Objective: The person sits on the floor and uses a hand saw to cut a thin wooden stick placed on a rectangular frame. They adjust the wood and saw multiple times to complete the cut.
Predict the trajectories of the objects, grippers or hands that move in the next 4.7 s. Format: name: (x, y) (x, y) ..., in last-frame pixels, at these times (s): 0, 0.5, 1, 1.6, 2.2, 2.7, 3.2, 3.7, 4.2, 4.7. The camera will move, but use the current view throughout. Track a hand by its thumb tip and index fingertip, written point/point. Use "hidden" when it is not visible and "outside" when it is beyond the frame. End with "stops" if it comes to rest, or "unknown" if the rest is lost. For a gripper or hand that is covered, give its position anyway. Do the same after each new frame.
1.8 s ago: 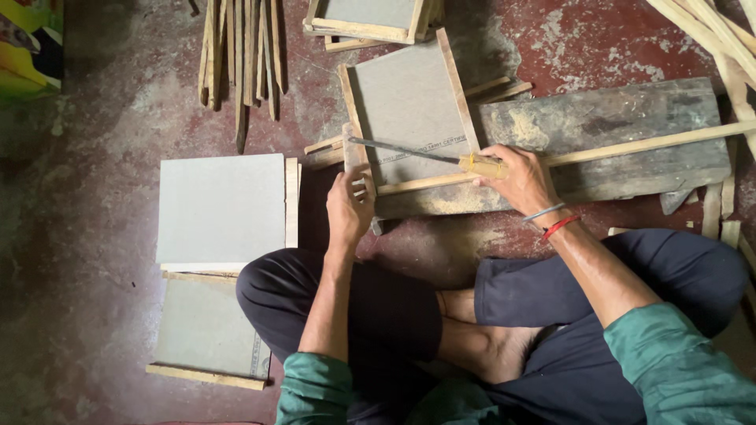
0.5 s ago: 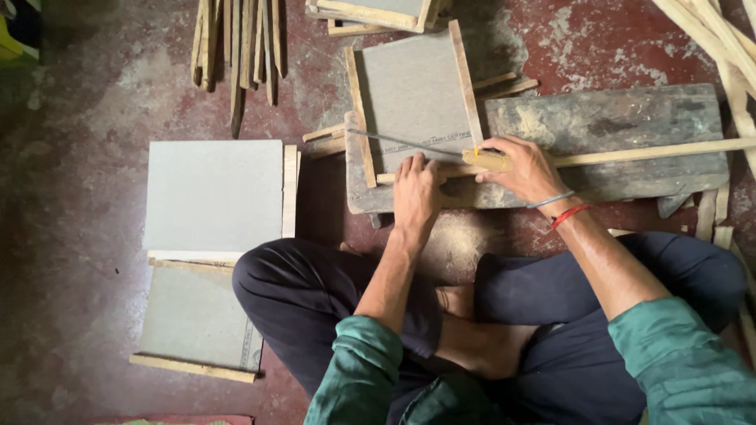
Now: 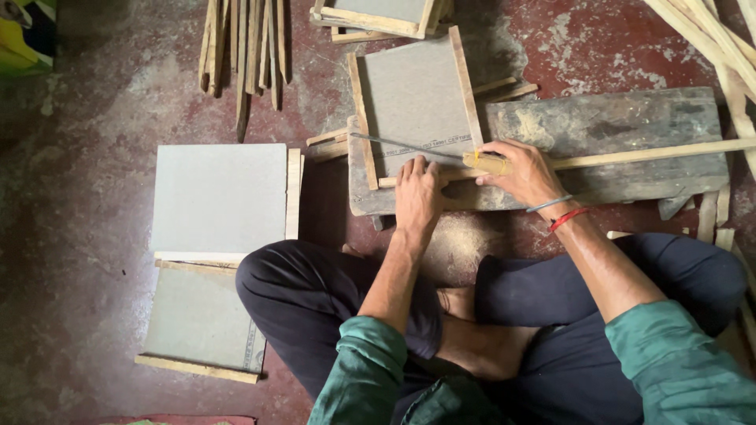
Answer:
hand saw with yellow handle: (439, 153) (442, 153) (443, 153) (549, 156) (490, 158) (489, 159) (489, 155) (484, 156) (487, 216) (487, 208)
left hand: (438, 181)/(434, 171) (441, 182)/(436, 171) (438, 181)/(436, 174) (443, 179)/(441, 170) (448, 175)/(442, 170) (448, 176)/(443, 170) (456, 182)/(449, 162) (470, 176)/(472, 163) (458, 176)/(467, 160) (454, 181)/(465, 164)
right hand: (476, 181)/(483, 150) (477, 183)/(483, 152) (483, 180)/(488, 149) (531, 183)/(532, 170) (491, 192)/(498, 186) (490, 191)/(499, 186) (491, 189)/(500, 179) (483, 210)/(495, 195) (486, 235)/(498, 227) (485, 235)/(498, 217)

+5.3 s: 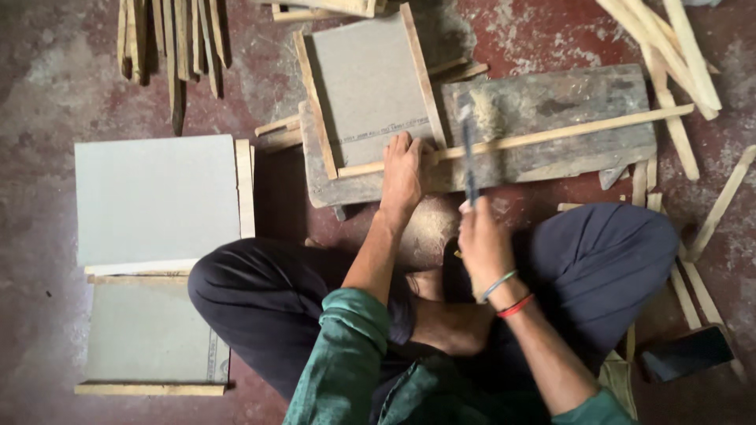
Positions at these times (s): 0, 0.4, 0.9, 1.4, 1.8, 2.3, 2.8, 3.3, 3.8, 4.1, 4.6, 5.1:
hand saw with yellow handle: (470, 183) (506, 193) (541, 193) (518, 191) (470, 180) (469, 179) (450, 140) (445, 133) (442, 142) (449, 143) (446, 134) (442, 117)
long thin wooden stick: (516, 141) (523, 141) (548, 157) (529, 112) (527, 113) (518, 115) (543, 99) (538, 97) (535, 95) (533, 98) (540, 102) (546, 98)
grey panel with two wooden side rails: (370, 90) (370, 90) (372, 107) (367, 107) (356, 106) stops
left hand: (427, 164)/(427, 151) (436, 165)/(433, 158) (434, 176)/(441, 159) (429, 139)/(433, 126) (425, 142)/(428, 127) (431, 137)/(424, 124) (426, 137)/(418, 124) (432, 135)/(416, 132) (429, 135)/(415, 138) (430, 137)/(417, 131) (432, 138)/(417, 133) (434, 145)/(418, 133)
right hand: (467, 206)/(467, 204) (494, 208)/(491, 204) (511, 220)/(512, 206) (494, 228)/(501, 196) (460, 212)/(471, 203) (458, 202)/(463, 195) (452, 161)/(462, 149) (449, 173)/(457, 160) (447, 176)/(455, 168) (449, 171)/(457, 156) (446, 166)/(454, 157) (441, 159)/(449, 152)

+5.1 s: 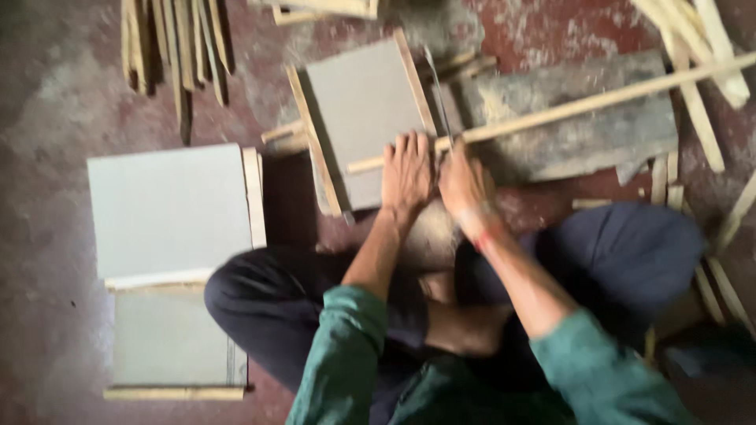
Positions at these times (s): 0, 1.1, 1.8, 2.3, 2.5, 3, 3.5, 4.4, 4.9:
hand saw with yellow handle: (449, 130) (451, 145) (458, 170) (448, 131) (457, 178) (449, 131) (458, 179) (451, 136) (449, 145)
long thin wooden stick: (558, 112) (552, 120) (548, 119) (546, 116) (545, 124) (547, 115) (540, 130) (546, 124) (546, 124)
right hand: (449, 173)/(457, 165) (449, 179)/(459, 153) (453, 191)/(460, 177) (449, 169)/(461, 161) (454, 199)/(461, 173) (451, 184)/(461, 172) (455, 204)/(465, 191) (449, 185)/(461, 164) (453, 189)/(463, 169)

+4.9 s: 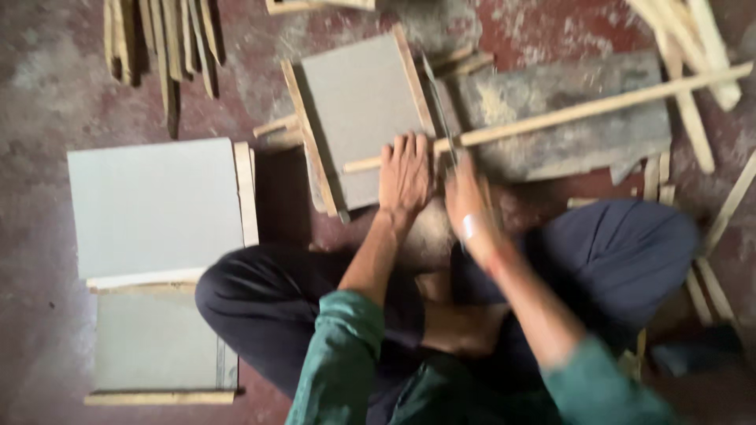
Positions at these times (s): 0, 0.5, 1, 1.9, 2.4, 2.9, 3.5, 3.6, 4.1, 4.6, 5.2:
hand saw with yellow handle: (449, 139) (456, 165) (450, 126) (459, 170) (448, 133) (463, 182) (461, 182) (462, 182) (455, 175) (447, 135) (448, 132)
right hand: (452, 184)/(462, 164) (454, 195)/(466, 166) (451, 172)/(461, 161) (453, 192)/(459, 177) (455, 190)/(463, 169) (455, 209)/(465, 202) (454, 218)/(462, 205) (462, 220)/(472, 210) (456, 207)/(467, 194) (452, 190)/(460, 180) (450, 180)/(459, 170)

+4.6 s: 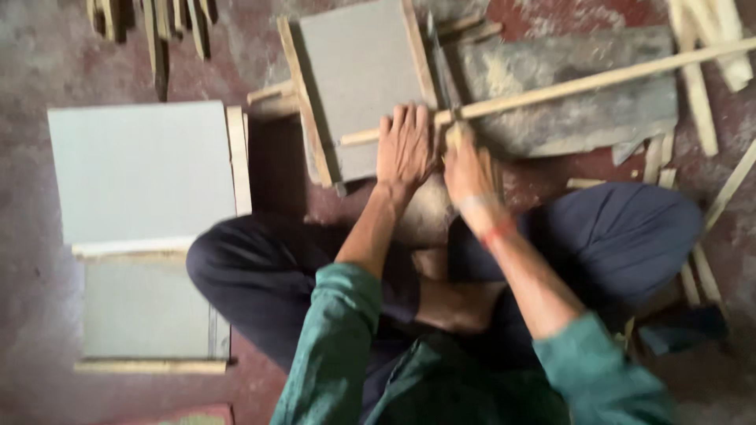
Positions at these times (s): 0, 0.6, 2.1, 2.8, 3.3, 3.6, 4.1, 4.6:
hand saw with yellow handle: (451, 111) (452, 108) (450, 161) (459, 155) (459, 158) (453, 137) (445, 104) (451, 147)
long thin wooden stick: (550, 91) (553, 97) (527, 102) (552, 91) (553, 96) (555, 102) (553, 88) (549, 97)
left hand: (439, 141)/(425, 128) (442, 140)/(427, 131) (430, 131)/(413, 125) (437, 125)/(422, 118) (436, 126)/(421, 117) (437, 126)/(421, 120) (436, 125)/(420, 116) (436, 127)/(419, 107)
right hand: (453, 169)/(461, 159) (451, 158)/(461, 148) (450, 189)/(465, 184) (455, 202)/(466, 189) (461, 191)/(451, 194) (462, 174)/(461, 165) (450, 160)/(454, 166) (458, 135)/(454, 143)

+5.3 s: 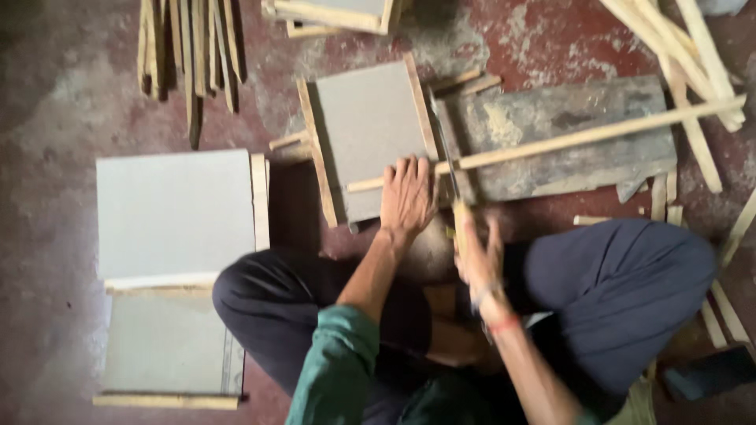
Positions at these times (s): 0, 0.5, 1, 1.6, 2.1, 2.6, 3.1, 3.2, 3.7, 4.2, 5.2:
hand saw with yellow handle: (456, 189) (448, 150) (457, 193) (457, 198) (446, 153) (457, 198) (442, 147) (448, 168) (451, 167) (447, 168) (449, 186)
long thin wooden stick: (547, 145) (551, 130) (550, 141) (547, 142) (544, 135) (542, 140) (543, 129) (539, 131) (543, 139) (537, 136) (533, 126)
right hand: (466, 202)/(476, 193) (463, 195)/(469, 193) (467, 204)/(464, 193) (465, 212)/(468, 210) (456, 194)/(462, 193) (464, 213)/(467, 214) (458, 196)/(474, 187) (459, 197)/(471, 194) (462, 196)/(474, 193) (459, 199)/(472, 190) (462, 221)/(463, 225)

